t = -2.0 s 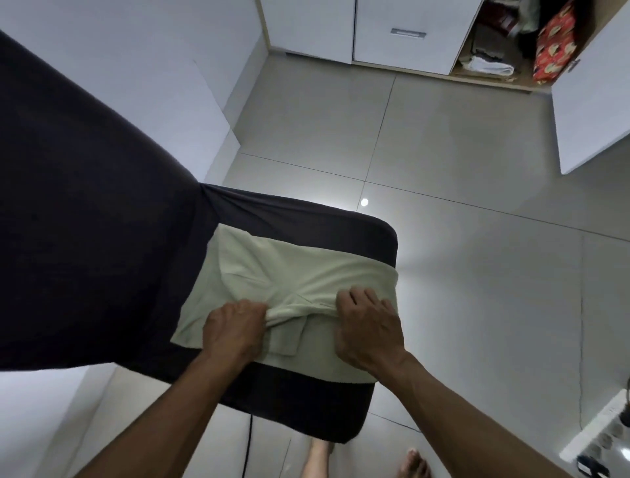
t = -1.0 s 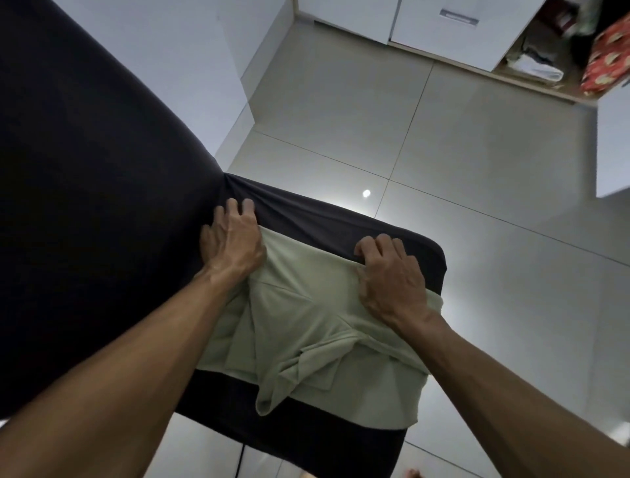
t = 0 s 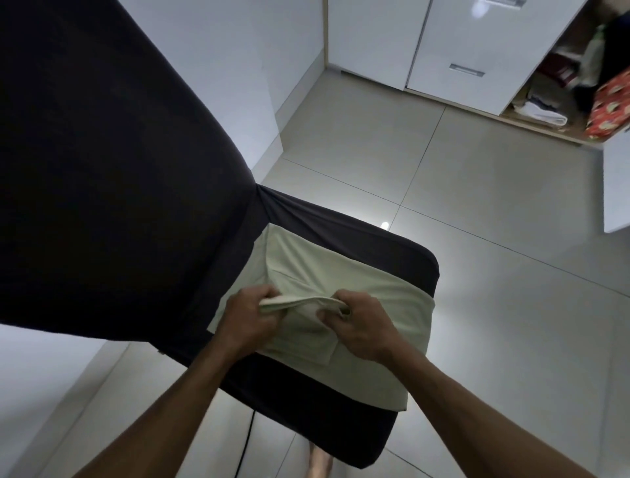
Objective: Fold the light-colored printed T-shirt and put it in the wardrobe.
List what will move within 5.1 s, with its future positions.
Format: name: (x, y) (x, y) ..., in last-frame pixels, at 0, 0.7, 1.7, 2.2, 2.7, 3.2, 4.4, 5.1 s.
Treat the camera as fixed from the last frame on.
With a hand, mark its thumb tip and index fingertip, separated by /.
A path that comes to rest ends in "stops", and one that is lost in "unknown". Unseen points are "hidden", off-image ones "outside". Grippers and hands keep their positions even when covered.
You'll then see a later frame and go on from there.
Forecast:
light green printed T-shirt: (323, 313) (322, 308) (331, 314) (324, 310) (331, 306) (343, 317) (470, 380) (421, 337)
left hand: (285, 307)/(283, 307) (290, 254)/(282, 265) (361, 325)/(355, 298) (370, 289)/(347, 292) (386, 354)/(366, 390) (412, 380)/(405, 382) (592, 471)/(568, 472) (442, 408)/(447, 407)
right hand: (320, 310)/(336, 321) (360, 272)/(371, 280) (399, 355)/(378, 313) (407, 290)/(396, 268) (429, 312)/(434, 293) (435, 334)/(422, 321) (586, 400)/(565, 386) (466, 319)/(460, 310)

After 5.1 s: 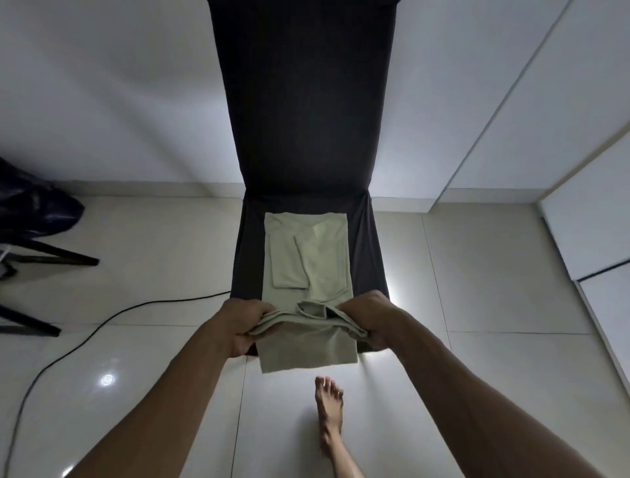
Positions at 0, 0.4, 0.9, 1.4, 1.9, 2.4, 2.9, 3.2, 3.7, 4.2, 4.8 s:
light green printed T-shirt: (308, 291) (308, 270) (308, 264) (308, 269) (306, 268) (307, 273) (302, 271) (299, 269) (320, 275) (319, 298) (315, 256)
left hand: (275, 315)/(277, 318) (289, 222)/(287, 232) (281, 216)/(282, 220) (287, 217)/(273, 220) (283, 301)/(266, 290) (277, 318)/(258, 315) (326, 287)/(317, 296) (329, 279)/(320, 272) (316, 242)/(314, 253) (303, 238)/(300, 261) (270, 222)/(260, 235)
right hand: (334, 320)/(338, 315) (333, 238)/(327, 243) (329, 217)/(332, 230) (332, 215)/(339, 214) (335, 293)/(346, 294) (344, 322)/(358, 322) (325, 309)/(323, 312) (315, 317)/(307, 321) (344, 288)/(341, 306) (346, 300)/(354, 327) (360, 223)/(359, 237)

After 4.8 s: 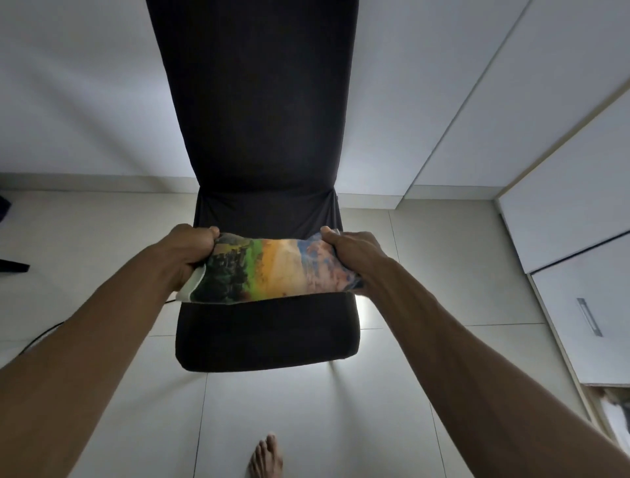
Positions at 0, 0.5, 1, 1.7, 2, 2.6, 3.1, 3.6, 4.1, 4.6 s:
light green printed T-shirt: (273, 268) (278, 258) (280, 286) (280, 280) (280, 280) (280, 280) (278, 279) (285, 270) (563, 256) hidden
left hand: (218, 231)/(208, 245) (234, 248)/(242, 258) (231, 296)/(226, 309) (259, 232)/(241, 216) (252, 232)/(232, 219) (249, 287)/(227, 290) (247, 251)/(248, 259) (272, 234)/(275, 228) (544, 144)/(525, 139) unknown
right hand: (322, 231)/(321, 247) (315, 246)/(312, 250) (314, 299)/(325, 300) (298, 230)/(311, 213) (307, 230)/(326, 215) (312, 282)/(330, 273) (304, 253)/(306, 264) (305, 244)/(300, 233) outside unknown

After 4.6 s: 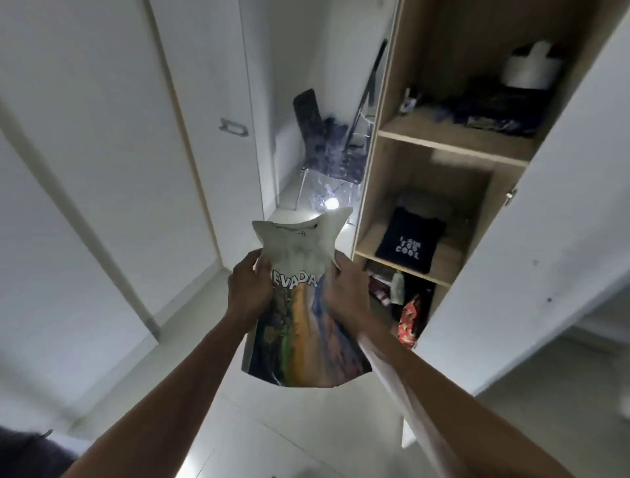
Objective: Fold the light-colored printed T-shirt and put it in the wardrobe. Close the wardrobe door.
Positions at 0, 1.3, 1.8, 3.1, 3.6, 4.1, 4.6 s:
light green printed T-shirt: (303, 301) (413, 238) stops
left hand: (264, 254)/(267, 247) (406, 211)/(405, 212) (403, 215)/(402, 215) (391, 236)/(385, 237) (390, 210)/(387, 208) (392, 174)/(388, 172) (607, 89)/(604, 64)
right hand: (331, 259)/(319, 262) (436, 222)/(429, 224) (435, 225)/(434, 227) (425, 253)/(436, 252) (432, 233)/(443, 228) (458, 202)/(465, 192) outside

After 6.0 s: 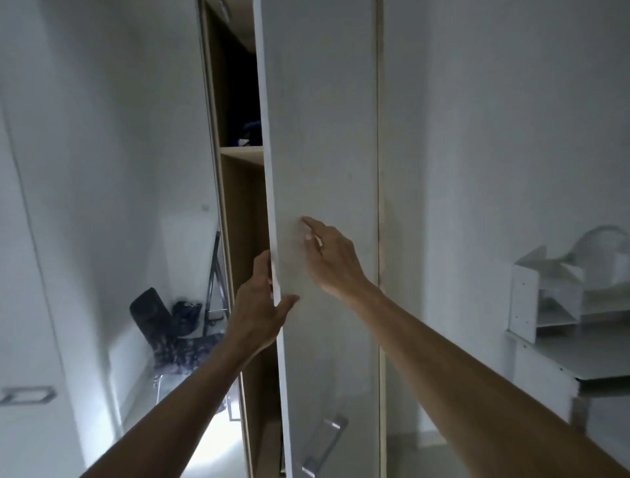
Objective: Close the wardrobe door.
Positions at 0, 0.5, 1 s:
white wardrobe door: (323, 237) (294, 244) (298, 224)
left hand: (301, 293)/(274, 248) (250, 265)/(246, 223) (267, 221)/(251, 192)
right hand: (306, 231)/(305, 214) (292, 223)/(295, 197) (285, 202)/(291, 178)

